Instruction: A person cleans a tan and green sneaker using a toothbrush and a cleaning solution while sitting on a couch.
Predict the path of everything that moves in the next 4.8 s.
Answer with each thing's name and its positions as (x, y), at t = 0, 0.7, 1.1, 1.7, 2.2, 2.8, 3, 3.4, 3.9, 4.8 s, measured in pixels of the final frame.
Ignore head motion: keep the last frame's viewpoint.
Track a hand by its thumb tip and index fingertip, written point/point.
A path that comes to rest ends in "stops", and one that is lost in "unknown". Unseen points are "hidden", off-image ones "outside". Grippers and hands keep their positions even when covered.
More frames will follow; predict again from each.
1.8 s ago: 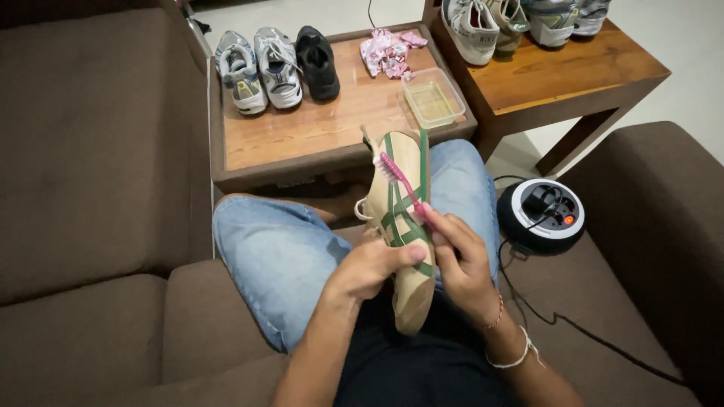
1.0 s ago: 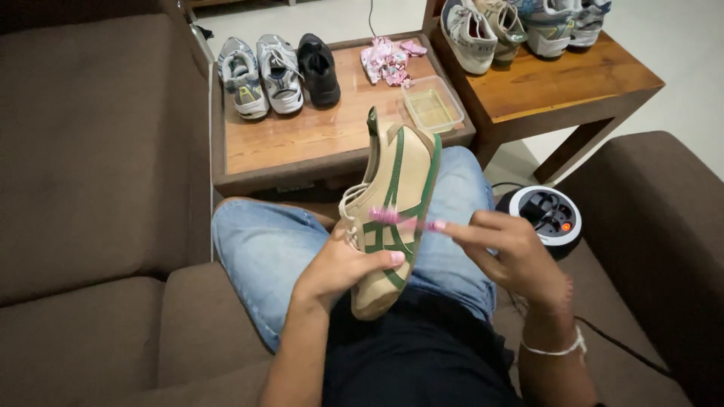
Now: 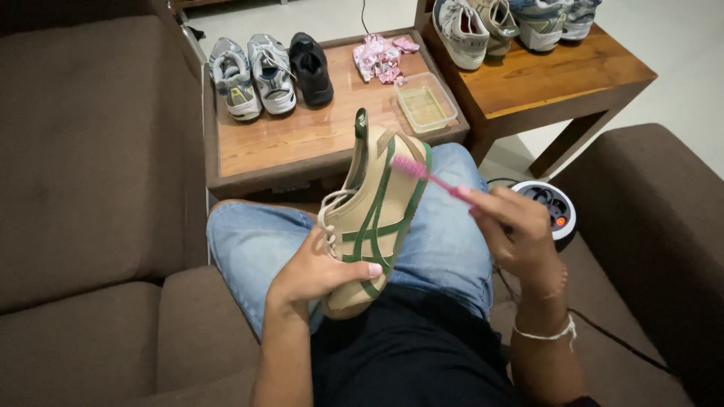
tan and green sneaker: (373, 220) (368, 229) (366, 222) (361, 215) (367, 220) (367, 217) (358, 220) (310, 221) (298, 222) (313, 242)
pink toothbrush: (443, 184) (451, 202) (435, 190) (425, 192) (426, 179) (428, 190) (409, 195) (416, 145) (433, 113) (372, 246)
left hand: (380, 270)/(377, 213) (378, 294)/(365, 200) (372, 283)/(356, 202) (370, 259)/(365, 212) (356, 227)/(358, 201) (340, 208)/(357, 213) (303, 201)/(364, 186) (324, 208)/(356, 200) (280, 252)/(327, 210) (255, 261)/(333, 198)
right hand: (473, 207)/(456, 189) (487, 223)/(473, 206) (469, 208)/(452, 194) (457, 209)/(439, 198) (454, 204)/(438, 184) (453, 213)/(439, 193) (432, 214)/(418, 196) (436, 169)/(424, 153) (439, 125)/(431, 114) (415, 246)/(396, 249)

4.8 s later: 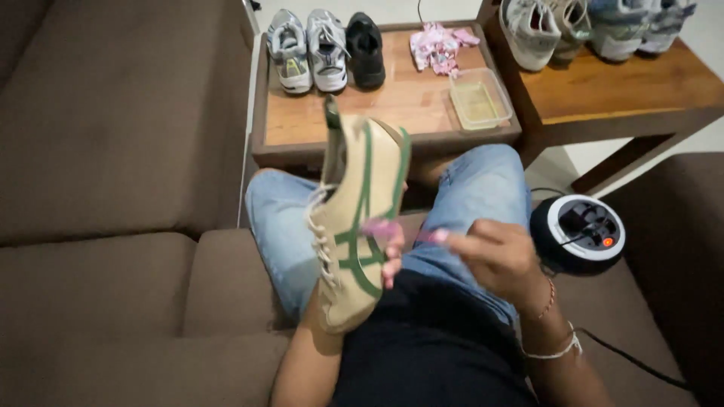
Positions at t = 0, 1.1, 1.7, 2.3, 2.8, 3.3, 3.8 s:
tan and green sneaker: (359, 220) (386, 230) (403, 243) (443, 154) (352, 164) (354, 172) (358, 176)
pink toothbrush: (414, 234) (428, 246) (476, 133) (571, 54) (495, 138) (428, 198) (450, 192)
left hand: (298, 230)/(388, 179) (374, 239)/(421, 259) (374, 217)/(439, 253) (438, 241)/(428, 194) (326, 179)/(330, 151) (345, 200)/(325, 150) (343, 212)/(332, 151)
right hand: (459, 241)/(439, 241) (468, 248)/(447, 243) (496, 191)/(450, 150) (573, 108)/(520, 113) (496, 192)/(501, 144) (452, 229)/(435, 213) (465, 222)/(452, 199)

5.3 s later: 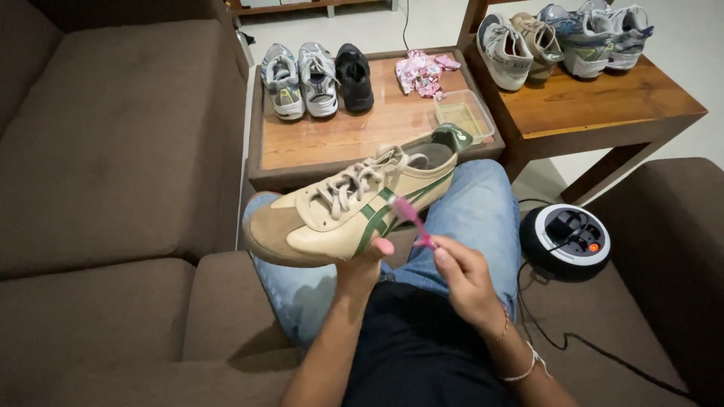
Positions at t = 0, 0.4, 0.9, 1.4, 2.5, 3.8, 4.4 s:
tan and green sneaker: (354, 203) (355, 208) (347, 207) (346, 196) (343, 191) (371, 202) (372, 218)
pink toothbrush: (419, 226) (435, 205) (440, 211) (431, 217) (500, 156) (399, 238) (393, 225)
left hand: (381, 227)/(341, 187) (382, 229)/(343, 190) (375, 239)/(347, 207) (341, 241)/(329, 172) (327, 224)/(321, 177) (325, 218)/(343, 172) (322, 208)/(360, 179)
right hand: (433, 250)/(417, 239) (452, 234)/(433, 222) (455, 228)/(438, 221) (445, 235)/(435, 228) (499, 185)/(499, 159) (432, 264)/(415, 244) (439, 246)/(414, 229)

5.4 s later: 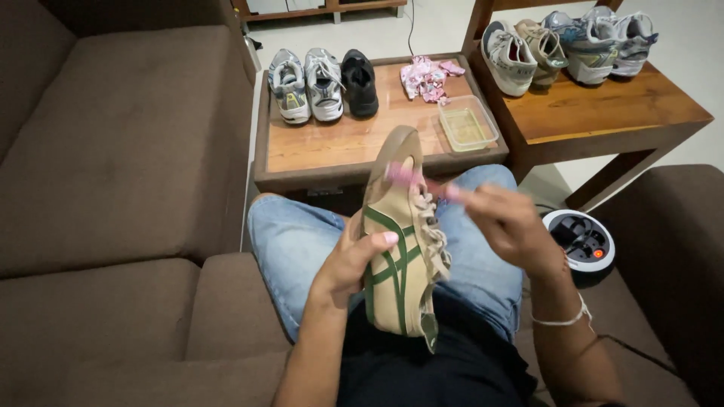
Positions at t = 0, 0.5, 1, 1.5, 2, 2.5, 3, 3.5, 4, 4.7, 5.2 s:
tan and green sneaker: (399, 237) (403, 241) (404, 232) (398, 228) (399, 237) (398, 239) (397, 242) (393, 243) (393, 240) (346, 221) (359, 227)
pink toothbrush: (436, 187) (454, 184) (446, 205) (443, 215) (458, 180) (453, 189) (458, 180) (462, 179) (433, 198) (474, 137) (472, 137)
left hand: (405, 236)/(407, 202) (409, 246)/(412, 201) (412, 251)/(399, 191) (410, 256)/(392, 183) (405, 265)/(394, 189) (401, 260)/(400, 187) (398, 257)/(403, 189) (392, 260)/(396, 193) (395, 257)/(397, 197) (315, 213)/(355, 180) (329, 223)/(372, 188)
right hand: (469, 205)/(449, 193) (484, 205)/(467, 188) (484, 216)/(464, 203) (476, 217)/(452, 208) (478, 203)/(464, 187) (478, 207)/(458, 191) (481, 199)/(465, 180) (482, 201)/(467, 182) (471, 214)/(452, 199) (477, 149)/(472, 132) (471, 151)/(472, 137)

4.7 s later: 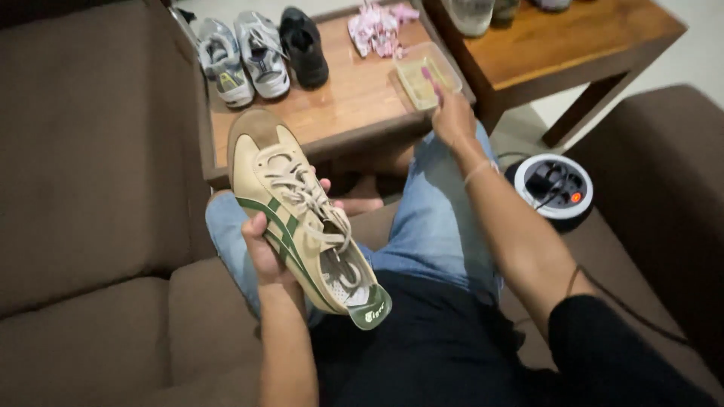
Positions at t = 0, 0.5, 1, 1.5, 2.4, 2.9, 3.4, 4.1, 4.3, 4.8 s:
tan and green sneaker: (300, 215) (313, 220) (318, 221) (342, 221) (338, 239) (340, 246) (339, 236) (330, 237) (328, 235) (321, 233)
pink toothbrush: (434, 87) (433, 88) (433, 70) (367, 157) (395, 168) (405, 146) (372, 211) (375, 219) (384, 189) (381, 209)
left hand: (261, 215)/(302, 166) (277, 224)/(322, 172) (288, 228)/(331, 179) (338, 230)/(335, 184) (342, 264)/(336, 181) (334, 265)/(334, 187) (342, 260)/(341, 186) (276, 229)/(330, 174) (279, 234)/(326, 175) (299, 240)/(315, 171)
right hand: (439, 101)/(432, 81) (434, 103)/(433, 87) (441, 88)/(434, 67) (411, 173)/(383, 162) (431, 184)/(405, 174) (439, 167)/(415, 149) (415, 204)/(390, 203) (414, 211)/(386, 211) (427, 193)/(400, 189) (418, 206)/(390, 201)

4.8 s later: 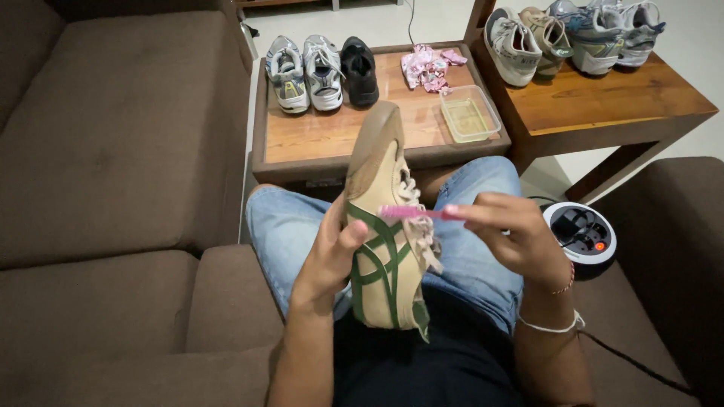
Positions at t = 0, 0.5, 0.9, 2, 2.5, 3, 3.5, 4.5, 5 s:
tan and green sneaker: (382, 220) (361, 207) (352, 205) (325, 195) (327, 193) (366, 206) (361, 205) (359, 202) (354, 201)
pink toothbrush: (432, 214) (424, 247) (420, 238) (472, 127) (482, 106) (418, 229) (413, 245) (407, 249) (417, 228)
left hand: (370, 218)/(383, 169) (332, 181)/(362, 172) (314, 178)/(346, 171) (281, 172)/(303, 164) (288, 173)/(310, 163) (307, 176)/(361, 162) (301, 181)/(352, 163) (308, 186)/(343, 163) (301, 189)/(344, 171)
right hand: (466, 217)/(443, 207) (460, 245)/(432, 245) (460, 243)/(431, 240) (476, 140)/(471, 129) (489, 131)/(486, 106) (456, 236)/(435, 228) (456, 239)/(428, 238) (447, 245)/(423, 245) (458, 236)/(430, 226)

